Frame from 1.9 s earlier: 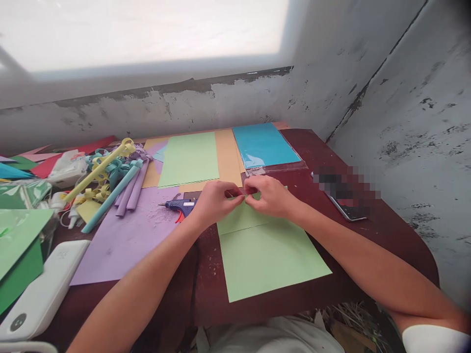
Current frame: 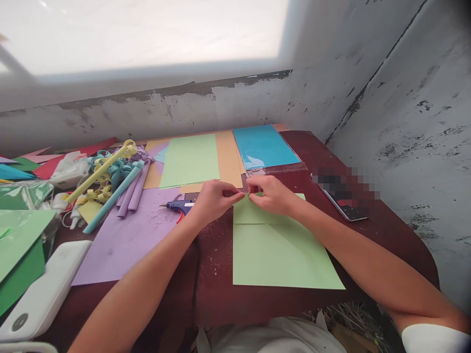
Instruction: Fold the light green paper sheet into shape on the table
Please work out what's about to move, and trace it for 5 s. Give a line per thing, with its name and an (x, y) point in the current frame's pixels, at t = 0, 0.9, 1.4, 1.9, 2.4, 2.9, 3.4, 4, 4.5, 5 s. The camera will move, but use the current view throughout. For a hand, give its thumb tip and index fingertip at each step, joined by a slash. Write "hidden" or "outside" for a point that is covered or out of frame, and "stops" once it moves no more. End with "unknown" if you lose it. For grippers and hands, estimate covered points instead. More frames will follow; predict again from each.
light green paper sheet: (278, 238) (275, 241) (269, 236) (262, 237) (261, 234) (258, 237) (255, 237) stops
right hand: (252, 196)/(256, 196) (249, 197)/(250, 199) (249, 195)/(248, 197) (249, 194)/(248, 197) (250, 192)/(250, 195) (250, 194)/(248, 197) (249, 194)/(247, 197) (249, 192)/(248, 195) (250, 189)/(247, 192) (255, 184)/(253, 188)

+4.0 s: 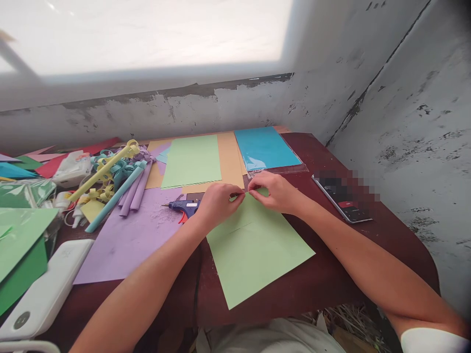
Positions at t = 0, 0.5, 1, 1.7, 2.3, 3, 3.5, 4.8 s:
light green paper sheet: (254, 237) (252, 237) (254, 238) (252, 243) (264, 219) (261, 220) (261, 220) (254, 218)
left hand: (243, 195)/(246, 199) (244, 193)/(245, 199) (246, 191)/(245, 199) (247, 193)/(245, 203) (250, 216)/(252, 187) (251, 216)/(247, 202) (240, 193)/(240, 197) (250, 194)/(242, 174)
right hand: (252, 192)/(250, 196) (252, 190)/(250, 193) (257, 185)/(256, 189) (254, 187)/(250, 190) (269, 169)/(270, 176) (268, 157)/(265, 174) (275, 154)/(264, 173) (261, 171)/(263, 161)

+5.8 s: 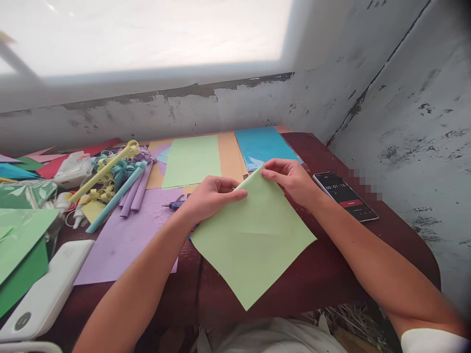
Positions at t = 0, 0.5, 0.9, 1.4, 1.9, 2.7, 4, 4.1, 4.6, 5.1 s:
light green paper sheet: (252, 227) (241, 245) (246, 247) (253, 257) (251, 252) (260, 247) (253, 233) (251, 236) (256, 232) (251, 244)
left hand: (249, 192)/(249, 197) (232, 209)/(224, 213) (239, 213)/(235, 214) (253, 202)/(249, 209) (255, 193)/(250, 204) (245, 199)/(237, 210) (236, 190)/(231, 197) (239, 192)/(237, 194) (262, 180)/(258, 187) (256, 189)/(256, 193)
right hand: (260, 171)/(260, 176) (255, 201)/(262, 196) (256, 192)/(261, 195) (256, 198)/(258, 199) (254, 188)/(259, 192) (260, 184)/(268, 184) (266, 188)/(266, 184) (265, 187)/(265, 183) (263, 182)/(267, 184) (261, 188)/(266, 191)

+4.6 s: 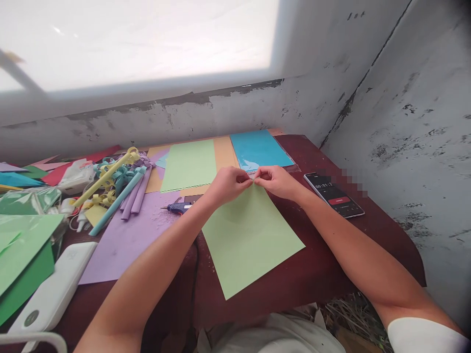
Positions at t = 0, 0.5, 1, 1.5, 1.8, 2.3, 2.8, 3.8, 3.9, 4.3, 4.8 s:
light green paper sheet: (248, 230) (243, 242) (248, 238) (252, 239) (254, 238) (256, 239) (258, 239) (265, 233) (263, 232) (268, 232) (269, 226)
left hand: (253, 181)/(250, 188) (247, 190)/(247, 194) (251, 187)/(251, 191) (256, 187)/(252, 191) (257, 188)/(252, 193) (255, 190)/(252, 195) (254, 191)/(250, 196) (251, 192)/(247, 197) (251, 191)/(246, 197) (250, 191)/(245, 197) (249, 187)/(242, 193)
right hand: (253, 183)/(257, 185) (252, 189)/(257, 192) (256, 185)/(259, 187) (255, 185)/(258, 187) (254, 186)/(258, 189) (256, 188)/(258, 192) stops

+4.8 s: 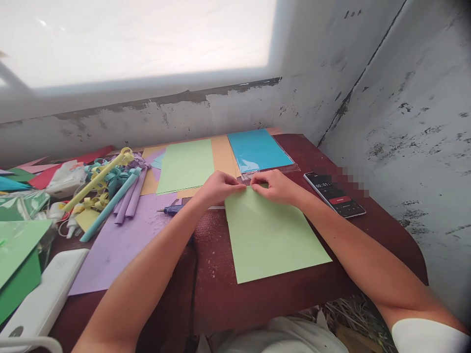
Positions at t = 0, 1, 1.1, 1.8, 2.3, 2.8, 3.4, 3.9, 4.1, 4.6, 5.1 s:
light green paper sheet: (270, 227) (278, 224) (278, 224) (272, 231) (275, 232) (264, 233) (249, 239) (247, 243) stops
left hand: (248, 188)/(241, 194) (244, 185)/(237, 193) (244, 185)/(237, 194) (244, 188)/(241, 192) (246, 191)/(245, 191) (242, 193)/(239, 194) (237, 196)/(236, 198) (247, 187)/(244, 189) stops
right hand: (254, 188)/(255, 193) (254, 187)/(258, 192) (255, 188)/(258, 192) (250, 190)/(255, 194) (248, 190)/(249, 194) (254, 192)/(255, 196) (251, 187)/(247, 184) (246, 188)/(248, 184) (247, 190)/(249, 191) (247, 191)/(248, 194) (246, 192)/(248, 197)

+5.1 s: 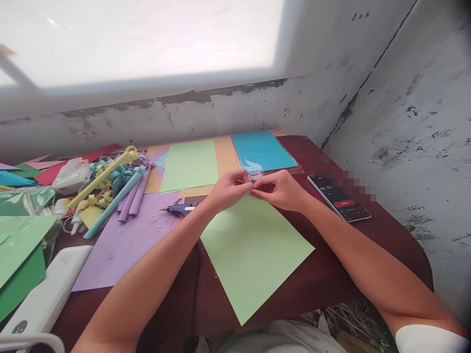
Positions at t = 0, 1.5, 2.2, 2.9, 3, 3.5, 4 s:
left hand: (251, 188)/(245, 189) (251, 191)/(243, 191) (252, 192)/(253, 194) (253, 194)/(257, 200) stops
right hand: (250, 193)/(252, 198) (254, 190)/(250, 195) (261, 190)/(258, 184) (260, 192)/(263, 189) (260, 192)/(262, 189) (269, 183)/(268, 179) (260, 191)/(261, 189)

